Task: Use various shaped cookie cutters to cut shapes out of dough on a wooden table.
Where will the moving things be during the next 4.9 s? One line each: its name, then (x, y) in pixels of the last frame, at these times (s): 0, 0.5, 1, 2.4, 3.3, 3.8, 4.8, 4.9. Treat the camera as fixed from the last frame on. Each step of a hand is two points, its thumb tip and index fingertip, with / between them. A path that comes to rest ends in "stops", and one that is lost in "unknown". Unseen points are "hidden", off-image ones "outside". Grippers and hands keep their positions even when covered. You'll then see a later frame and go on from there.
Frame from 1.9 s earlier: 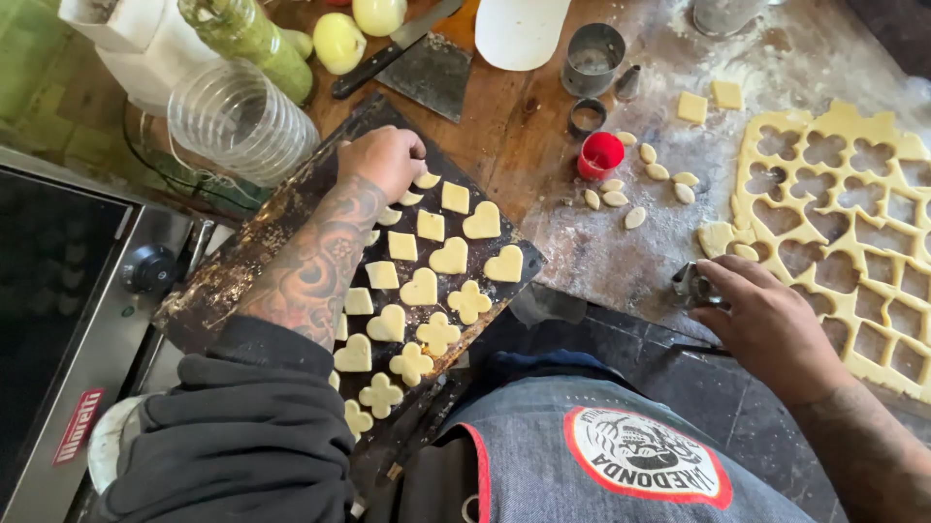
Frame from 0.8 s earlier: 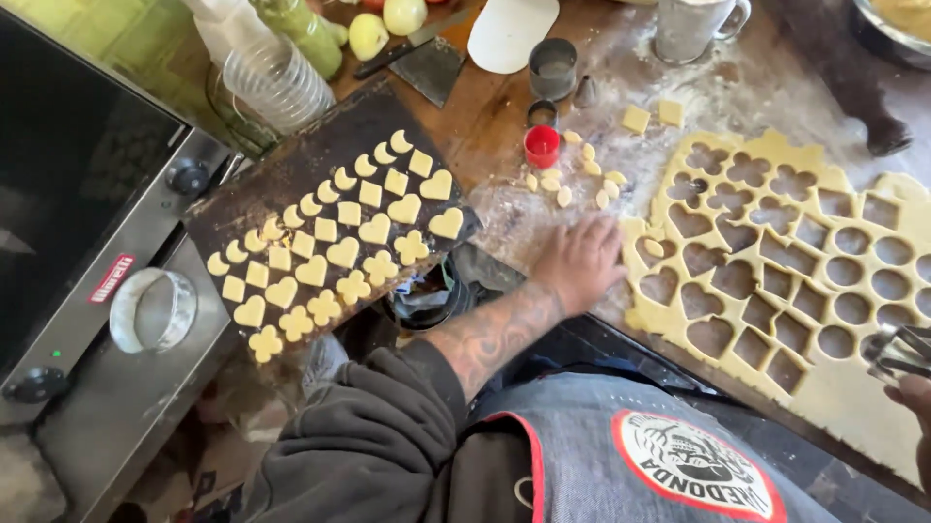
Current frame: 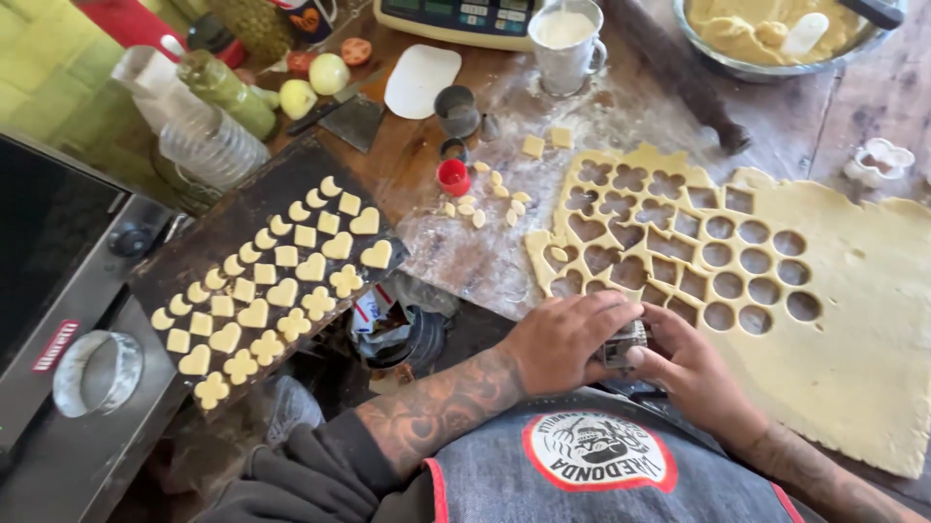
metal multi-sided cookie cutter: (623, 346) (637, 292) (607, 273) (814, 372) (879, 252) (777, 162) (855, 97) (880, 101)
triangle dough piece: hidden hidden hidden hidden hidden hidden (817, 108) (841, 109)
left hand: (619, 374)/(635, 303) (646, 328)/(638, 253) (590, 252)/(606, 268) (800, 372)/(786, 363) (547, 272)/(530, 223) (541, 267)/(528, 225) stops
right hand: (636, 352)/(630, 307) (686, 305)/(640, 278) (609, 307)/(633, 259) (798, 393)/(826, 332) (882, 273)/(913, 236) (767, 182)/(789, 136) (861, 98)/(880, 72) (891, 105)/(911, 74)

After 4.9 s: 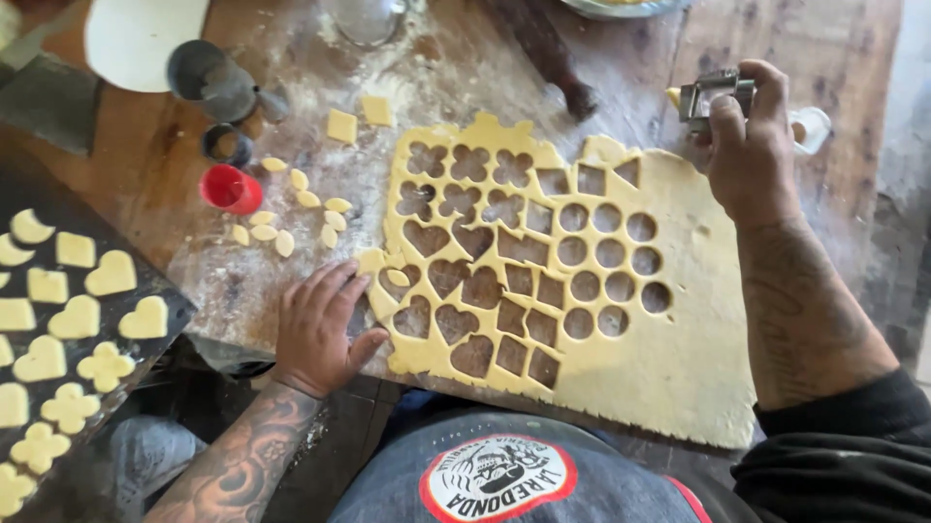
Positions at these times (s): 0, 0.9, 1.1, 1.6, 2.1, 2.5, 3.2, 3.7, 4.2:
metal multi-sided cookie cutter: (713, 100) (658, 306) (654, 325) (695, 259) (682, 279) (422, 245) (781, 275) (698, 209) (679, 197)
rolled dough sheet: (575, 276) (575, 276) (575, 276) (575, 276) (650, 282) (638, 278) stops
diamond dough piece: (342, 126) (355, 146) (375, 127) (435, 70) hidden hidden hidden hidden hidden
diamond dough piece: (377, 110) (377, 110) (398, 72) (450, 71) stops
bunch of small leaf-shaped dough pieces: (298, 209) (329, 178) (357, 153) (422, 94) stops
triangle dough piece: (673, 96) (627, 276) (617, 315) (665, 246) (648, 261) (541, 244) (384, 219) stops
left hand: (389, 333)/(363, 275) (390, 195)/(361, 146) (417, 104)/(377, 34) (435, 367)/(440, 261) (571, 329)/(581, 240) (428, 367)/(430, 327) (406, 278)/(370, 232) (420, 277)/(376, 227) (412, 278)/(369, 229)
right hand: (723, 108)/(738, 71) (696, 309)/(668, 271) (692, 331)/(660, 287) (722, 274)/(697, 244) (721, 286)/(691, 254) (438, 265)/(447, 213) (779, 290)/(815, 251) (691, 234)/(704, 181) (657, 216)/(673, 182)

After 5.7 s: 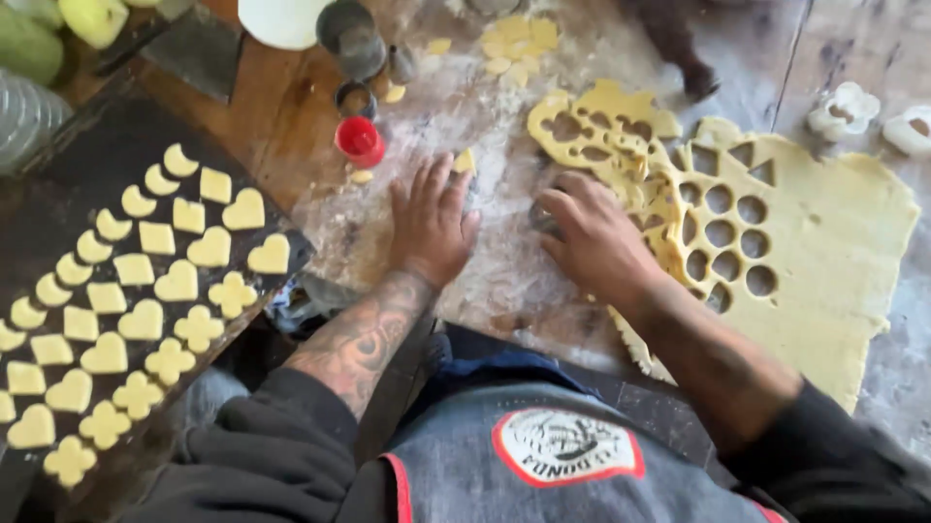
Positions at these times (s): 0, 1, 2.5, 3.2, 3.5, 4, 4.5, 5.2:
metal multi-sided cookie cutter: (545, 218) outside (748, 132) (831, 208) (810, 206) (807, 198) (563, 233) (823, 251)
left hand: (476, 220)/(464, 175) (469, 216)/(454, 166) (480, 219)/(456, 171) (484, 219)/(455, 170) (484, 219)/(454, 170) (483, 217)/(456, 170) (497, 232)/(478, 173) (498, 234)/(482, 178)
right hand: (542, 230)/(552, 199) outside (714, 164)/(766, 115) (816, 229)/(862, 184) (787, 232)/(830, 181) (822, 207)/(844, 165) (566, 257)/(588, 211) (803, 270)/(856, 224)

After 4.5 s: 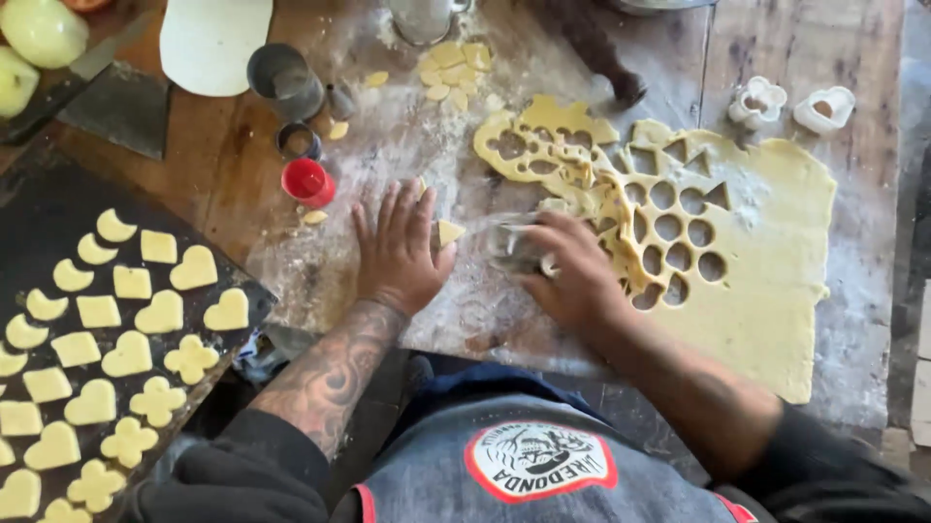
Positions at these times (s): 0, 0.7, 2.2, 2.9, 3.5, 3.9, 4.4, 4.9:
metal multi-sided cookie cutter: (518, 245) (762, 237) (761, 288) (753, 261) (751, 250) (663, 289) (666, 257) (752, 306)
triangle dough piece: hidden hidden hidden hidden hidden (517, 292) (482, 286) (482, 286)
left hand: (453, 248)/(427, 190) (455, 249)/(432, 194) (457, 246)/(430, 195) (456, 243)/(429, 194) (457, 253)/(430, 202) (523, 303)/(517, 233) (407, 269)/(376, 214) (397, 269)/(375, 223)
right hand: (523, 269)/(540, 222) (746, 257)/(787, 209) (795, 287)/(768, 252) (725, 297)/(773, 217) (733, 257)/(747, 234) (668, 280)/(671, 250) (654, 267)/(670, 235) (730, 321)/(771, 281)

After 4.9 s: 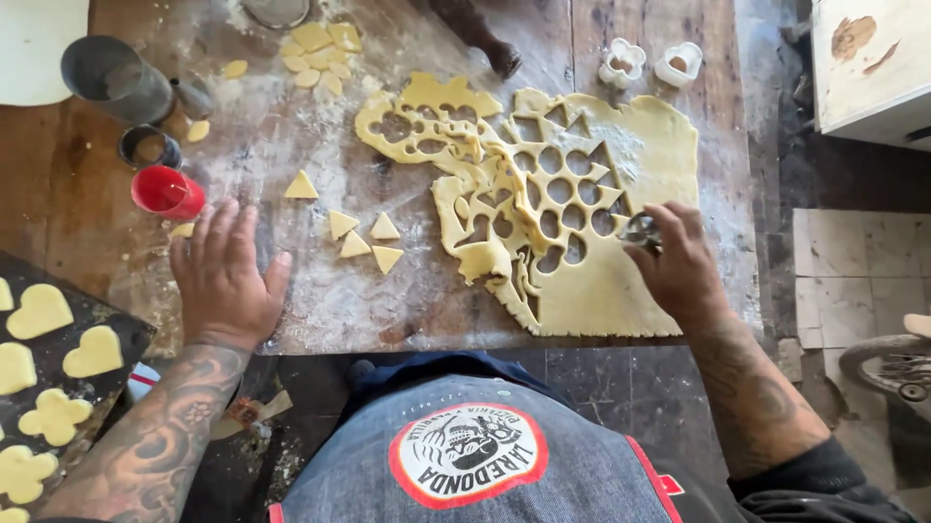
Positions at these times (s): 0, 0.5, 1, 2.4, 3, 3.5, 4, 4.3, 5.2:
metal multi-sided cookie cutter: (640, 232) (659, 193) (525, 247) (649, 259) (601, 252) (615, 217) (469, 240) (493, 216) (627, 254)
triangle dough piece: (340, 224) (340, 224) (340, 224) (340, 224) (340, 224) (340, 224) (318, 210) (292, 218) (292, 218)
triangle dough piece: hidden hidden (502, 249) (342, 246) stops
left hand: (287, 258)/(248, 210) (285, 255)/(242, 209) (285, 253)/(238, 204) (283, 260)/(238, 215) (282, 258)/(236, 213) (282, 260)/(236, 214) (373, 252)/(382, 239) (293, 280)/(270, 240) (274, 278)/(238, 247)
right hand: (624, 250)/(652, 206) (655, 203)/(658, 180) (550, 217)/(515, 211) (635, 276)/(663, 226) (596, 277)/(606, 222) (617, 227)/(615, 203) (444, 270)/(465, 204) (486, 242)/(499, 190) (623, 282)/(626, 232)

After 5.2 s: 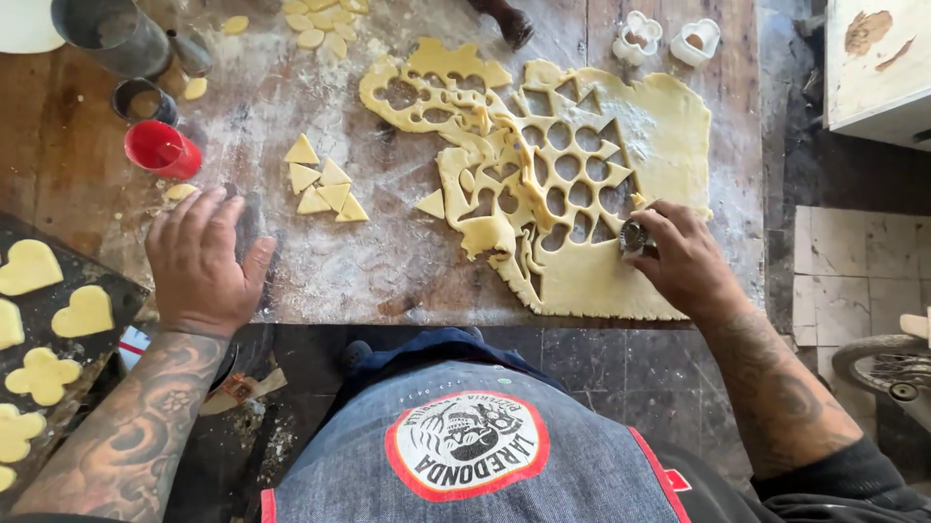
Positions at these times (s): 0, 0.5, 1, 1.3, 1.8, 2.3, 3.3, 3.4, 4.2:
metal multi-sided cookie cutter: (634, 238) (638, 226) (388, 260) (481, 200) (570, 262) (553, 267) (536, 211) (589, 203) (579, 266)
left hand: (273, 240)/(235, 205) (274, 240)/(239, 197) (264, 248)/(224, 205) (262, 250)/(223, 204) (271, 247)/(234, 201) (268, 249)/(231, 204) (257, 250)/(220, 204) (262, 250)/(227, 203) (265, 250)/(231, 205)
right hand: (628, 267)/(636, 216) (636, 244)/(644, 196) (398, 285)/(380, 223) (479, 231)/(490, 173) (566, 286)/(575, 234) (552, 300)/(548, 252) (532, 234)/(548, 185) (574, 236)/(590, 191) (579, 292)/(578, 247)

